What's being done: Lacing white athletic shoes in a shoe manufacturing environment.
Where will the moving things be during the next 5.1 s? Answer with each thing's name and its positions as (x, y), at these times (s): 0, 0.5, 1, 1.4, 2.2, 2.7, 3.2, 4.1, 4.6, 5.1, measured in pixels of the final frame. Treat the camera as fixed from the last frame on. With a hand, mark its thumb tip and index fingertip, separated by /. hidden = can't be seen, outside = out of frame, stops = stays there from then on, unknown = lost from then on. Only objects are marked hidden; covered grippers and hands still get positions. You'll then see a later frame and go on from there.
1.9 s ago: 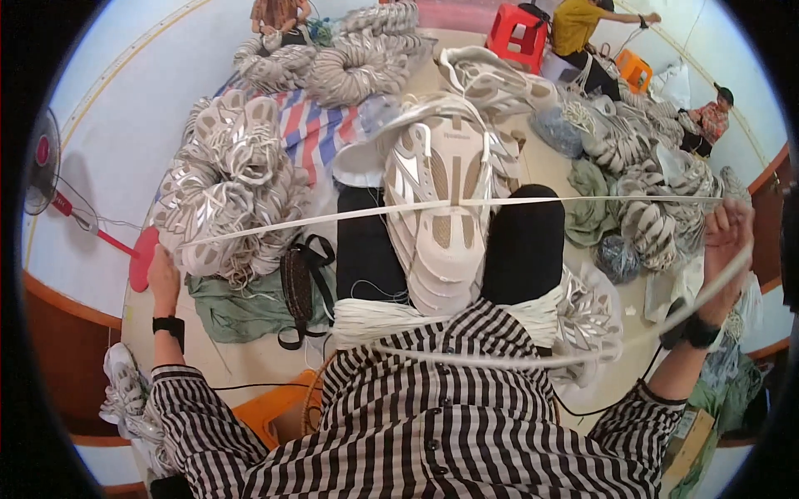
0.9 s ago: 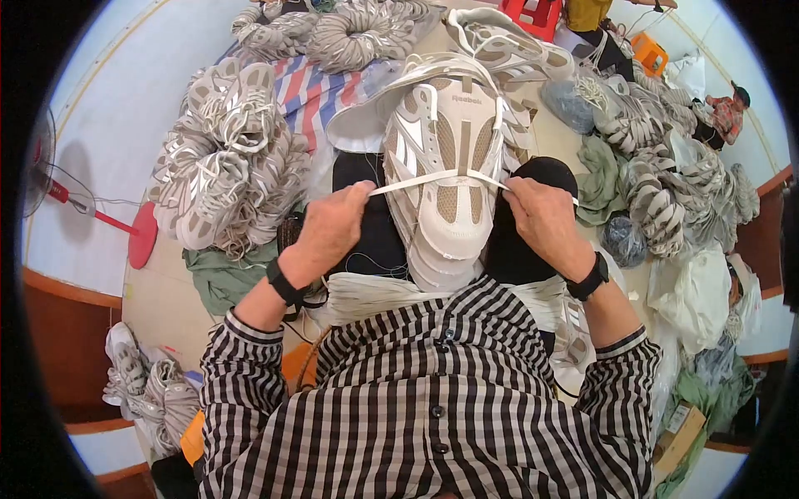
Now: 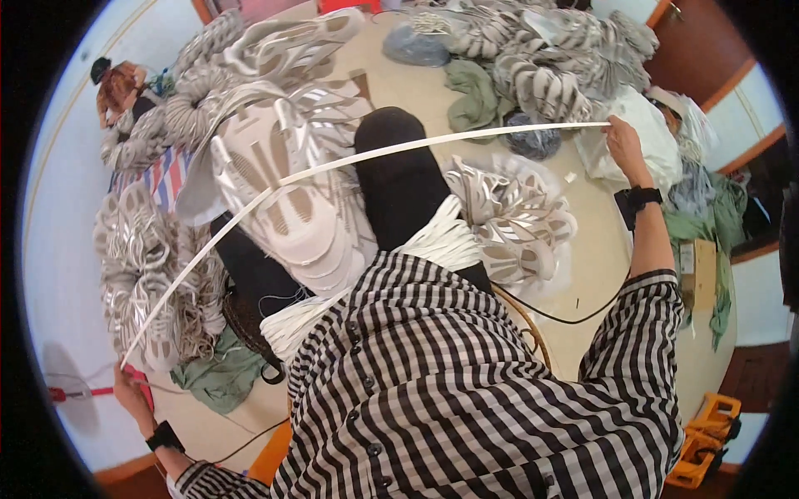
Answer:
white flat shoelace: (275, 187) (273, 184) (290, 181) (295, 178) (300, 180) (304, 181) (306, 180) (320, 172) (319, 173) (306, 187)
left hand: (127, 379)/(117, 358) (113, 397)/(114, 393) (133, 455)/(139, 459) (157, 488)/(162, 490) (140, 339)/(136, 326) (245, 210)/(247, 203) (254, 215)/(254, 208) (268, 208)/(247, 184) (265, 203)/(255, 168) (244, 212)/(244, 183)
right hand: (608, 128)/(608, 127) (649, 169)/(648, 163) (669, 187)/(671, 179) (673, 178)/(672, 172) (305, 155)/(307, 157) (317, 172)/(320, 168) (317, 171)/(319, 166) (322, 167)/(330, 167) (318, 170)/(325, 164) (334, 162)/(320, 153)

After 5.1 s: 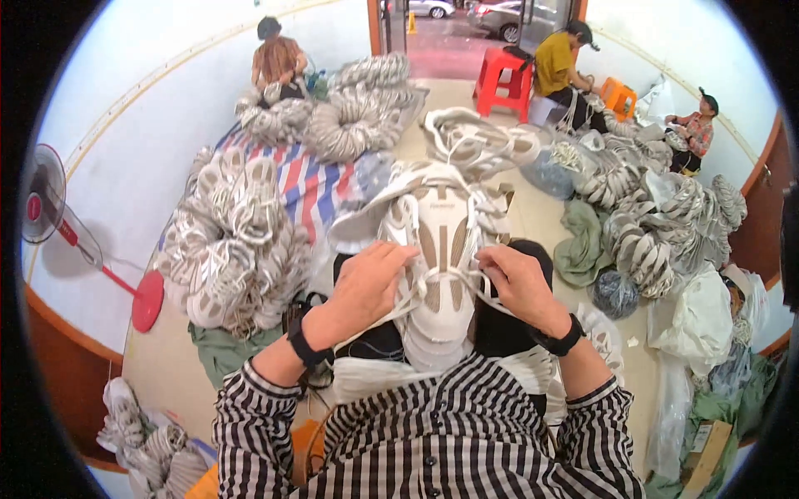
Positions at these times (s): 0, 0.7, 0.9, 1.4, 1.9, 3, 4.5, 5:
white flat shoelace: (443, 272) (440, 282) (441, 281) (440, 281) (443, 278) (452, 277) (418, 267) (416, 268)
white and beige shoe upper: (441, 262) (442, 268) (443, 268) (442, 268) (444, 267) (447, 266) (424, 260) (423, 262)
left hand: (404, 271)/(418, 250) (420, 289)/(419, 274) (417, 292)/(419, 277) (418, 289)/(417, 277) (424, 280)/(421, 271) (437, 269)/(433, 268) (411, 251)/(400, 247) (411, 259)/(397, 252)
right hand: (489, 270)/(482, 258) (466, 277)/(460, 268) (470, 282)/(466, 272) (466, 280)/(465, 271) (471, 277)/(469, 266) (467, 262)/(474, 259) (433, 243)/(433, 248) (429, 249)/(432, 251)

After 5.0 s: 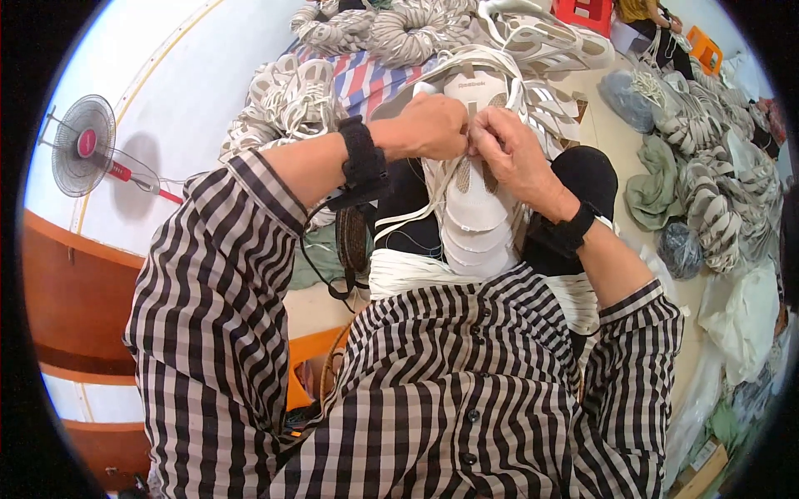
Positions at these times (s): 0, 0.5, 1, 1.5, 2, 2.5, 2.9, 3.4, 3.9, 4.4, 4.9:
white flat shoelace: (464, 156) (466, 157) (469, 161) (475, 159) (475, 160) (474, 160) (474, 161) (476, 156) (517, 148) (558, 132) (540, 141)
white and beige shoe upper: (472, 150) (473, 152) (474, 152) (477, 150) (477, 153) (475, 153) (476, 153) (480, 149) (492, 148) (526, 121) (507, 130)
left hand: (461, 147)/(446, 140) (467, 132)/(453, 126) (473, 146)/(450, 139) (472, 137)/(455, 133) (455, 155)/(457, 144) (458, 153)/(454, 147) (465, 141)/(453, 136) (480, 93)/(475, 107) (523, 129)/(521, 120) (540, 103)/(547, 104) (524, 110)/(528, 111)
right hand: (477, 134)/(481, 137) (479, 134)/(482, 136) (481, 133)/(483, 138) (486, 128)/(486, 135) (489, 128)/(489, 138) (483, 134)/(485, 142) (482, 131)/(482, 136) (486, 130)/(486, 135) (515, 138)/(505, 126) (561, 101)/(559, 98) (550, 107)/(549, 114)

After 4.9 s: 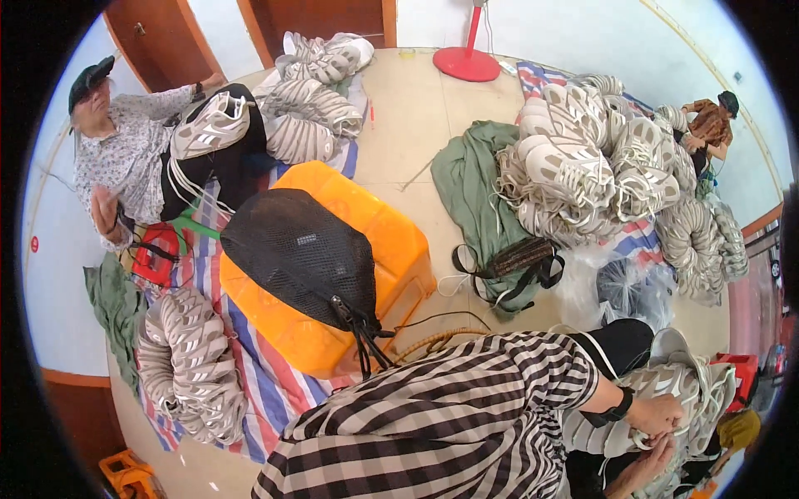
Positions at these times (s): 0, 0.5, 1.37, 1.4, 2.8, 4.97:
white flat shoelace: (649, 437) (652, 435) (656, 436) (656, 436) (658, 435) (653, 414)
left hand: (670, 423)/(669, 425) (663, 424)/(664, 424) (665, 427)/(667, 425) (665, 427)/(666, 425) (667, 427)/(669, 425) (278, 132)/(271, 135)
right hand: (671, 438)/(665, 436) (671, 434)/(665, 433) (671, 434)/(664, 434) (671, 433)/(664, 434) (675, 430)/(677, 424) (678, 422)/(670, 425)

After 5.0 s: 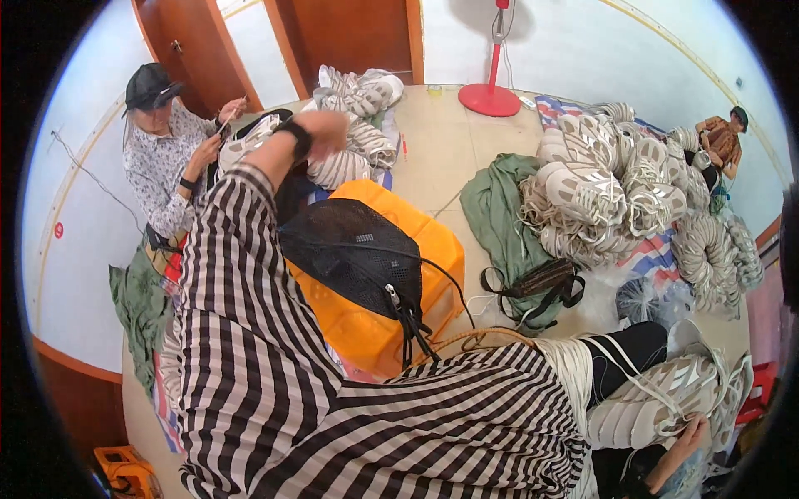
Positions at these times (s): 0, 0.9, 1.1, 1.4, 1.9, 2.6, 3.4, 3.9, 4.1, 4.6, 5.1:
white flat shoelace: (674, 412) (682, 413) (678, 414) (676, 423) (671, 414) (673, 410) (669, 435) (671, 428) (673, 428) (673, 425) (674, 421)
white and beige shoe upper: (674, 399) (679, 396) (679, 395) (676, 403) (676, 400) (670, 401) (677, 401) (676, 396) (681, 396) (691, 413) (689, 414)
left hand: (329, 153)/(322, 156) (606, 345)/(608, 345) (646, 369)/(648, 368) (696, 408)/(698, 402) (565, 219)/(563, 212) (637, 329)/(639, 317) (678, 425)/(674, 426) (688, 422)/(679, 424) (692, 414)/(683, 419) stops

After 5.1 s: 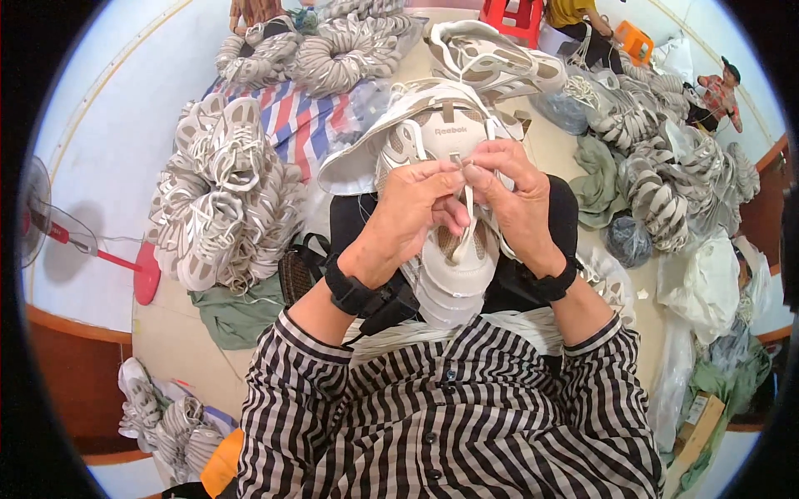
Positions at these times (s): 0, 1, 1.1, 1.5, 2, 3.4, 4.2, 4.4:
white flat shoelace: (468, 206) (488, 203) (486, 199) (488, 162) (443, 216) (454, 213) stops
white and beige shoe upper: (454, 202) (401, 235) (386, 246) (436, 182) (450, 215) stops
left hand: (458, 172)/(471, 180) (483, 188)/(484, 196) (488, 186)/(488, 188) (560, 138)/(535, 114) (570, 139)/(563, 112) unknown
right hand: (471, 173)/(470, 166) (517, 138)/(506, 122) (518, 115)/(509, 94) (511, 115)/(503, 91) (497, 120)/(489, 94) outside (485, 177)/(466, 149) (438, 179)/(444, 202)

